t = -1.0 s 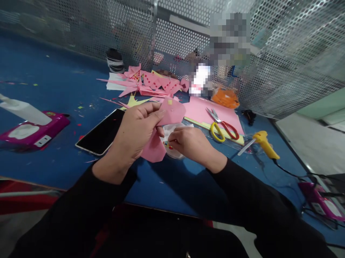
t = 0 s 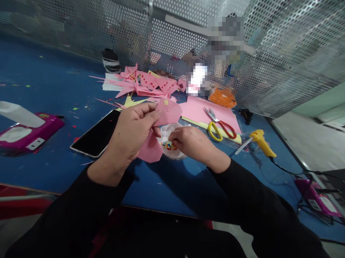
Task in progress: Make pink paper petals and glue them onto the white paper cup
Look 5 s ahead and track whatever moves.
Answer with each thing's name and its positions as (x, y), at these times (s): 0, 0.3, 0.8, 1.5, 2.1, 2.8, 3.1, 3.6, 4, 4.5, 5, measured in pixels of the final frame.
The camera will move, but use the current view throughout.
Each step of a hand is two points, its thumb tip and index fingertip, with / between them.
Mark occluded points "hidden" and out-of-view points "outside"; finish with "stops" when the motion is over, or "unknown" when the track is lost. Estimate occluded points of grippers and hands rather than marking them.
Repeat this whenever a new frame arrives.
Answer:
pink paper cutout with yellow dots: (166, 115) (167, 115) (168, 117) (168, 117) (168, 118) (168, 119) (176, 131) (189, 136) (184, 136) stops
small yellow sequin: hidden hidden hidden hidden hidden hidden (198, 130) (200, 135) (194, 136) (192, 134) (189, 135)
left hand: (163, 113)/(167, 114) (164, 114)/(167, 114) (166, 116)/(170, 115) (167, 116)/(172, 115) (167, 116)/(172, 115) (167, 117)/(171, 116) (177, 126)/(177, 127) (194, 131)/(191, 131) (183, 135)/(180, 123) (181, 135)/(186, 138) (188, 133)/(186, 138)
right hand: (176, 141)/(171, 143) (177, 142)/(171, 146) (171, 141)/(172, 145) (178, 141)/(177, 146) (175, 143)/(175, 148) (183, 131)/(181, 133) (201, 130)/(200, 131) (201, 135)/(199, 136) (195, 135)/(193, 137) (195, 133)/(192, 138) (192, 133)/(190, 136)

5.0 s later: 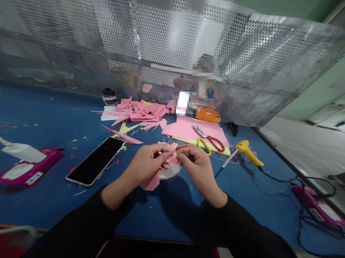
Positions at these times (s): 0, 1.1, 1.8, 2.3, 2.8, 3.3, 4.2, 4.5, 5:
pink paper cutout with yellow dots: (171, 158) (171, 162) (173, 162) (163, 142) (173, 149) (175, 154) (177, 156) (175, 158) (173, 161)
small yellow sequin: (175, 154) (174, 156) (175, 156) (161, 140) (168, 147) (176, 155) hidden hidden hidden
left hand: (173, 153)/(173, 157) (172, 157)/(173, 162) (172, 157)/(172, 161) (161, 141)/(160, 143) (169, 150)/(169, 152) (173, 155)/(175, 158) (174, 156)/(173, 162) (175, 157)/(169, 149) (178, 153)/(169, 167)
right hand: (177, 152)/(176, 155) (177, 157)/(175, 159) (178, 156)/(177, 159) (180, 153)/(177, 156) (184, 150)/(183, 152) (179, 154)/(179, 156) (183, 152)/(184, 155) (182, 153)/(183, 158) (179, 155)/(181, 160)

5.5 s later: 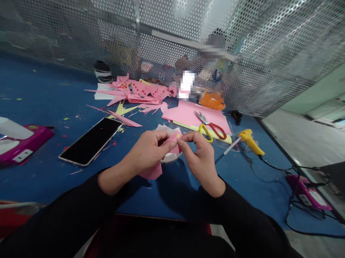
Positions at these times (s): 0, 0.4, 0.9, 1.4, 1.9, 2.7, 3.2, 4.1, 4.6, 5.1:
pink paper cutout with yellow dots: (174, 147) (175, 145) (174, 149) (175, 148) (175, 149) (176, 144) (170, 134) (169, 132) (166, 128) (167, 128)
yellow hot glue gun: (251, 142) (251, 142) (251, 142) (251, 142) (251, 142) (251, 142) (251, 142) (274, 123) (209, 156) (204, 160)
small yellow sequin: hidden (177, 140) hidden hidden hidden (179, 139) (175, 129) (174, 127) (171, 124) (172, 125)
left hand: (178, 141)/(172, 151) (178, 141)/(169, 151) (182, 140)/(172, 150) (181, 138)/(170, 149) (181, 139)/(172, 149) (182, 137)/(175, 146) (179, 138)/(171, 143) (176, 139)/(171, 140) (174, 133)/(170, 138) (174, 134)/(170, 142)
right hand: (180, 140)/(181, 145) (183, 138)/(186, 135) (181, 141)/(184, 138) (182, 140)/(185, 138) (181, 141)/(185, 138) (186, 137)/(188, 135) (232, 126)/(232, 116) (257, 129)/(256, 134) (196, 160)/(194, 157) (193, 161)/(195, 161)

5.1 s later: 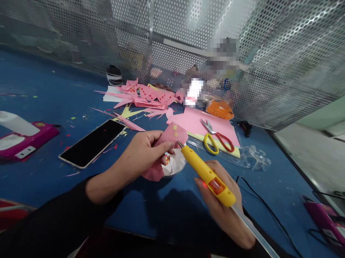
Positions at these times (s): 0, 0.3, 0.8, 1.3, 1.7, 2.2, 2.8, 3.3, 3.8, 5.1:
pink paper cutout with yellow dots: (170, 137) (171, 136) (171, 136) (171, 137) (171, 136) (170, 137) (171, 136) (173, 138) (168, 133) (156, 128)
yellow hot glue gun: (209, 176) (209, 176) (209, 176) (209, 176) (209, 176) (208, 174) (207, 175) (211, 173) (235, 160) (261, 159)
small yellow sequin: (176, 134) (176, 134) (177, 134) (176, 134) (177, 135) (176, 134) (176, 133) (179, 136) (173, 130) (160, 122)
left hand: (177, 144)/(172, 152) (177, 143)/(173, 151) (177, 144)/(168, 154) (177, 143)/(167, 154) (178, 144)/(175, 149) (177, 144)/(174, 149) (176, 144)/(173, 149) (177, 147)/(174, 153) (176, 138)/(171, 145) (155, 128)/(158, 127)
right hand: (196, 176)/(198, 176) (196, 177)/(198, 178) (196, 177)/(199, 181) (197, 177)/(200, 182) (196, 176)/(202, 182) (195, 177)/(201, 183) (197, 177)/(199, 180) (200, 174)/(202, 179) (223, 165)/(219, 164) (188, 151)/(184, 148)

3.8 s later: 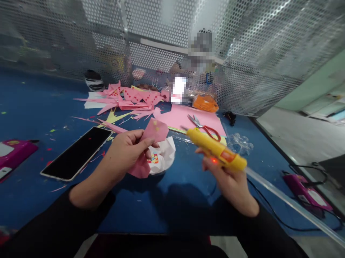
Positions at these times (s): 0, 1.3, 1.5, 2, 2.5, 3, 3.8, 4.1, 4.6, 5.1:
pink paper cutout with yellow dots: (152, 133) (139, 130) (138, 127) (139, 129) (139, 129) (138, 128) (139, 129) (138, 129) (142, 131) (149, 135)
yellow hot glue gun: (217, 150) (246, 144) stops
small yellow sequin: (157, 130) (143, 123) (140, 122) (143, 124) (142, 123) (141, 123) (142, 124) (143, 124) (146, 126) (153, 132)
small yellow sequin: hidden hidden hidden hidden hidden hidden hidden (152, 147) (155, 144) (170, 136)
left hand: (160, 137)/(158, 144) (138, 131)/(142, 128) (136, 129)/(140, 128) (138, 132)/(142, 132) (136, 130)/(142, 130) (136, 130)/(142, 129) (137, 132)/(142, 130) (136, 131)/(142, 130) (140, 133)/(145, 131) (148, 136)/(152, 134)
right hand: (206, 155)/(203, 156) (173, 147)/(169, 145) (158, 156)/(157, 159) (158, 155)/(160, 159) (155, 155)/(154, 158) (154, 157)/(152, 159) (153, 154)/(153, 158) (156, 147)/(155, 149) (154, 143)/(160, 144) (171, 137)/(174, 138)

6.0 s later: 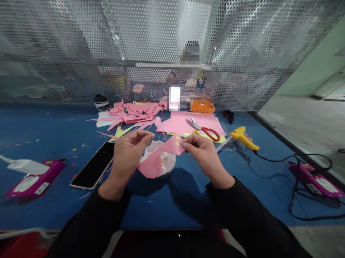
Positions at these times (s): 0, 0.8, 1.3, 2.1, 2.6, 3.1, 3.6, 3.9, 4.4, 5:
pink paper cutout with yellow dots: (163, 153) (159, 154) (158, 154) (165, 149) (169, 147) (169, 147) (169, 146) (170, 145) (171, 148) (167, 153)
small yellow sequin: (177, 144) (173, 147) (172, 147) (172, 143) hidden hidden hidden hidden (174, 144) (172, 149)
left hand: (155, 135)/(153, 135) (150, 136)/(153, 146) (152, 135)/(155, 145) (168, 152)/(170, 151) (168, 153)/(172, 154) (169, 154)/(172, 155) (168, 151)/(171, 154) (170, 152)/(172, 155) (169, 152)/(168, 156) (173, 158)/(169, 158)
right hand: (181, 143)/(183, 146) (177, 147)/(178, 149) (176, 148)/(177, 150) (178, 147)/(177, 149) (173, 150)/(173, 153) (174, 150)/(172, 153) (177, 147)/(175, 149) (175, 149)/(174, 151) (182, 144)/(183, 148) (179, 149)/(179, 152)

